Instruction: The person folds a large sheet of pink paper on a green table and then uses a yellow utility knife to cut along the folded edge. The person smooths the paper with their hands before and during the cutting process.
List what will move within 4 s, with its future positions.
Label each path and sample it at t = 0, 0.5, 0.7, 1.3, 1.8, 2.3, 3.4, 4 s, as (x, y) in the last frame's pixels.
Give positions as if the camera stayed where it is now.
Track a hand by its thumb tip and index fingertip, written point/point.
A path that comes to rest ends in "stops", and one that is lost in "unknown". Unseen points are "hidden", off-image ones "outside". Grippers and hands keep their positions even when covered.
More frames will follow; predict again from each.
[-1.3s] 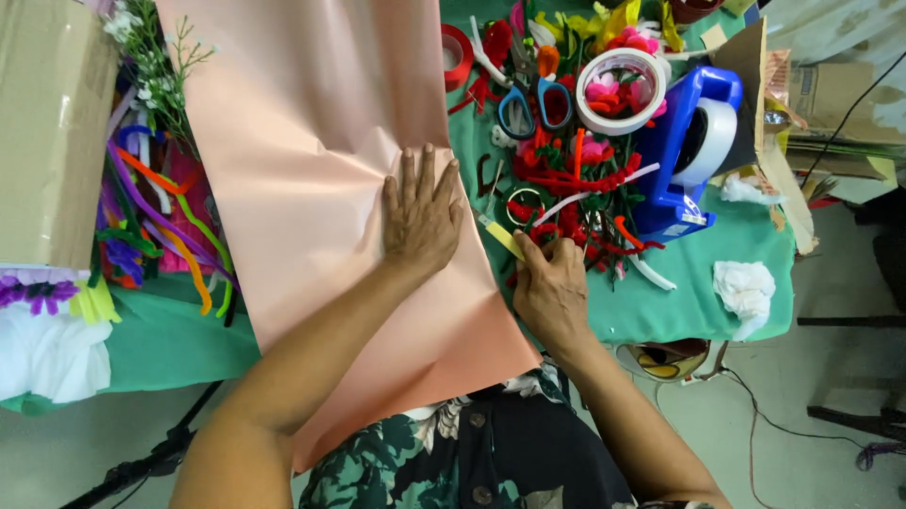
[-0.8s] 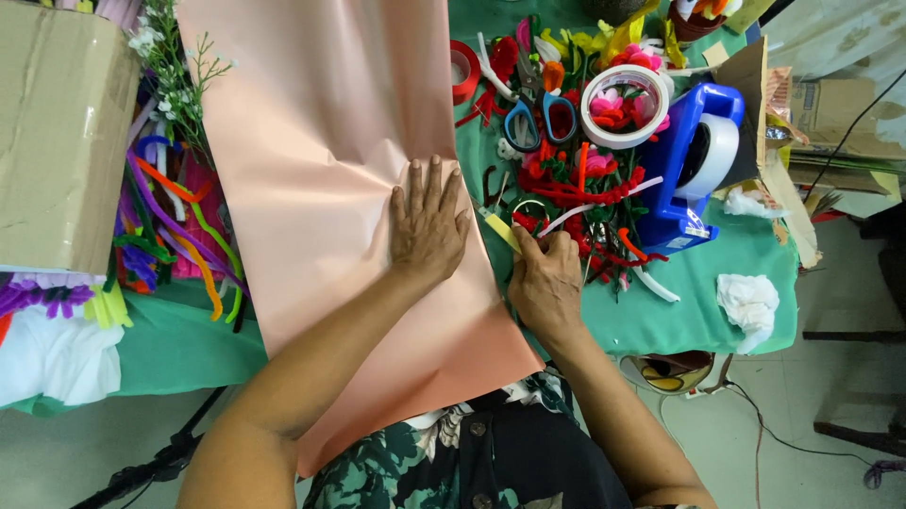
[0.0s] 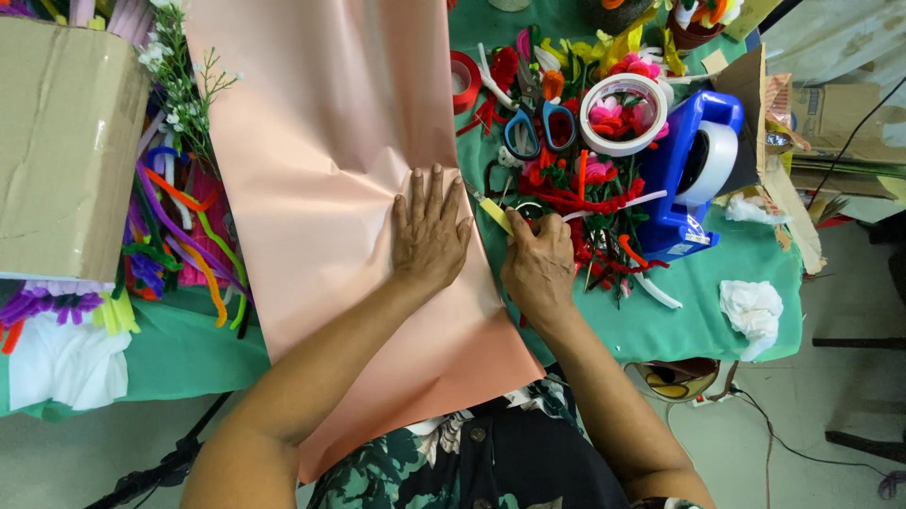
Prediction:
large pink paper sheet: (357, 219) (347, 230) (352, 237) (345, 232) (332, 213) (319, 205) stops
yellow utility knife: (501, 219) (503, 255) (503, 260) (536, 260) (504, 178) (511, 196) stops
small crumpled white tissue: (752, 212) (752, 212) (752, 212) (752, 212) (752, 212) (752, 212) (768, 230) (757, 185)
left hand: (469, 221)/(457, 180) (474, 260)/(462, 217) (466, 219)/(469, 181) (458, 198)/(454, 162) (457, 199)/(453, 162) (455, 202)/(452, 165) stops
right hand: (517, 236)/(511, 212) (516, 274)/(512, 249) (517, 277)/(513, 252) (556, 283)/(549, 255) (519, 211)/(515, 177) (578, 243)/(578, 213) (777, 245)/(785, 233) (767, 198)/(780, 192)

